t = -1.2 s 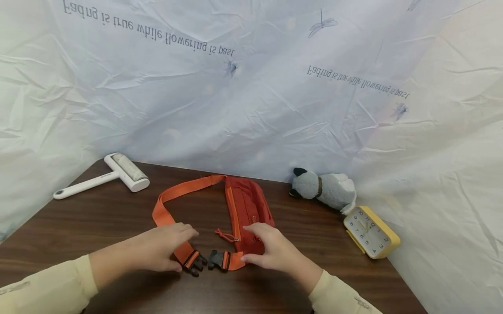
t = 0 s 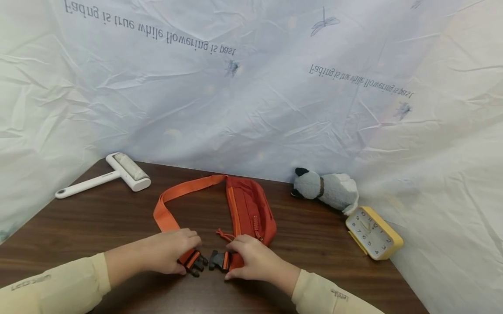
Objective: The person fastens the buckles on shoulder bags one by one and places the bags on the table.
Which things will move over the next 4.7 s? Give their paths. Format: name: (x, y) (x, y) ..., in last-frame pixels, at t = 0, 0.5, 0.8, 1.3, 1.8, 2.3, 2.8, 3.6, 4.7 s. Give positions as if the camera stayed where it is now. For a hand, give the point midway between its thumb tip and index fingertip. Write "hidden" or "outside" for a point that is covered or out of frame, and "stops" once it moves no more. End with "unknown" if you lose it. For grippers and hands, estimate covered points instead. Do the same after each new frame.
left hand: (193, 263) (192, 267) (192, 265) (195, 261) (199, 256) (200, 253) (203, 253) (205, 252) (206, 251)
right hand: (225, 266) (224, 268) (224, 266) (226, 263) (227, 260) (226, 258) (225, 256) stops

